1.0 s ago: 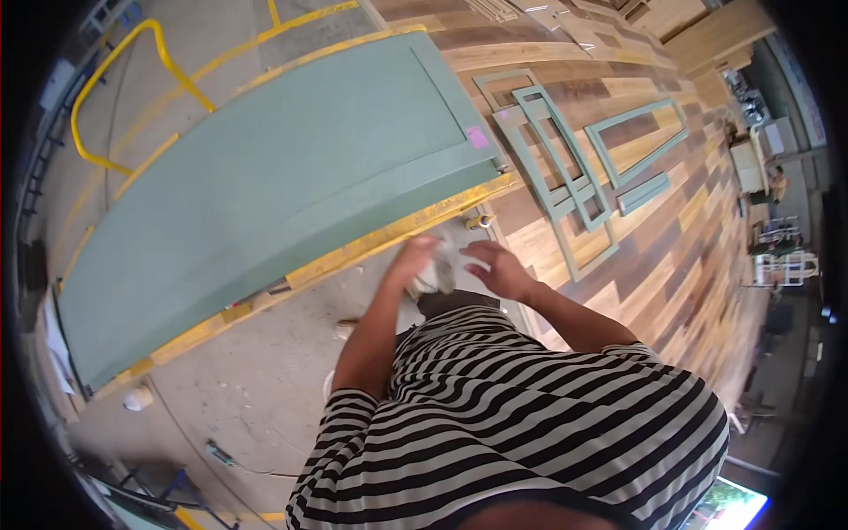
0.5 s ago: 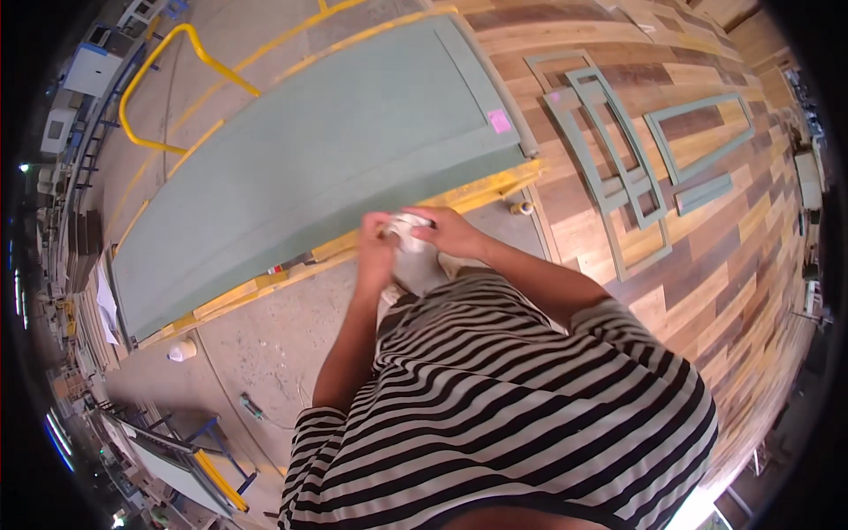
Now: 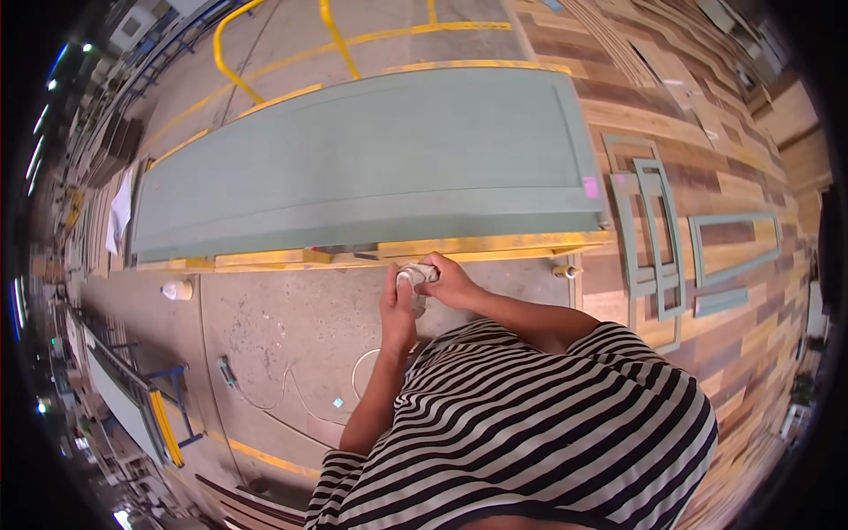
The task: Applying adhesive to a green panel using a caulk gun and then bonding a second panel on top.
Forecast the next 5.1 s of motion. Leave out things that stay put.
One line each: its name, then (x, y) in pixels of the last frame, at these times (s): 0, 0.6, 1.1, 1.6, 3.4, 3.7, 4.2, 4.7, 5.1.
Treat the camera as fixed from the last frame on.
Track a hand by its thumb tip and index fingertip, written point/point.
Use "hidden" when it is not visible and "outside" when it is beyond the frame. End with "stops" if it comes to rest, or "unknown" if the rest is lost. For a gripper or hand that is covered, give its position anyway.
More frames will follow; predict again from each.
crumpled white rag: (416, 278) (246, 319) (221, 313) (205, 288) (133, 275) (139, 291) (129, 285) (118, 254) (114, 250)
stapled white paper drawings: (121, 212) (121, 212) (121, 212) (121, 212) (121, 212) (117, 230) (115, 214) stops
left hand: (405, 283)/(399, 267) (264, 323)/(234, 315) (224, 312)/(221, 309) (208, 291)/(210, 285) (135, 280)/(137, 276) (139, 296)/(141, 293) (130, 290)/(131, 287) (120, 259)/(121, 258) (120, 255)/(115, 254)
right hand: (418, 289)/(422, 267) (263, 313)/(269, 318) (234, 267)/(238, 264) (236, 224)/(242, 222) (134, 249)/(133, 246) (123, 236)/(116, 233) (117, 208)/(121, 205) (136, 204)/(138, 206) (134, 222)/(138, 223)

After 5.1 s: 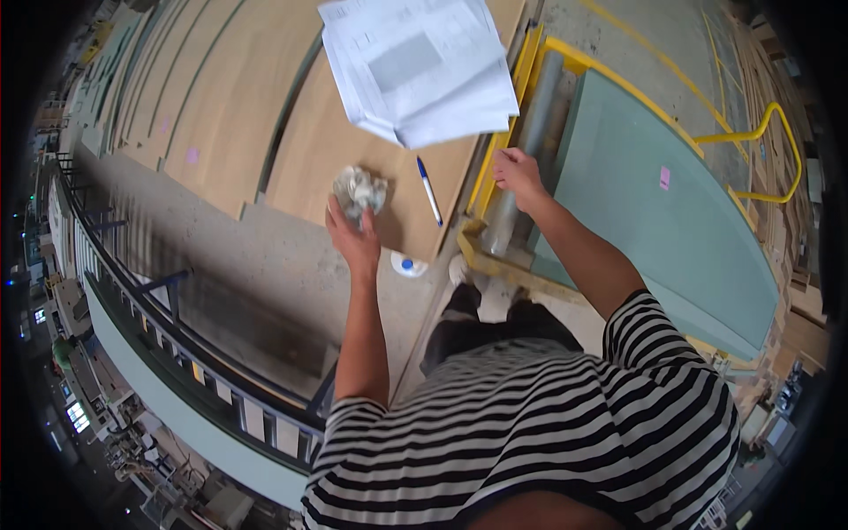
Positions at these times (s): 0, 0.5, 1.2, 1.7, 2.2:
crumpled white rag: (360, 192) (359, 194) (381, 201) stops
stapled white paper drawings: (417, 69) (417, 69) (429, 50) (454, 53) (434, 54)
left hand: (369, 209)/(334, 194) (356, 202)/(331, 192) (406, 86)/(384, 63) (457, 107)/(453, 77) (436, 117)/(445, 93)
right hand: (494, 153)/(494, 155) (497, 283)/(508, 286) (562, 406)/(562, 408) (565, 394)/(562, 395) (548, 398)/(544, 399)

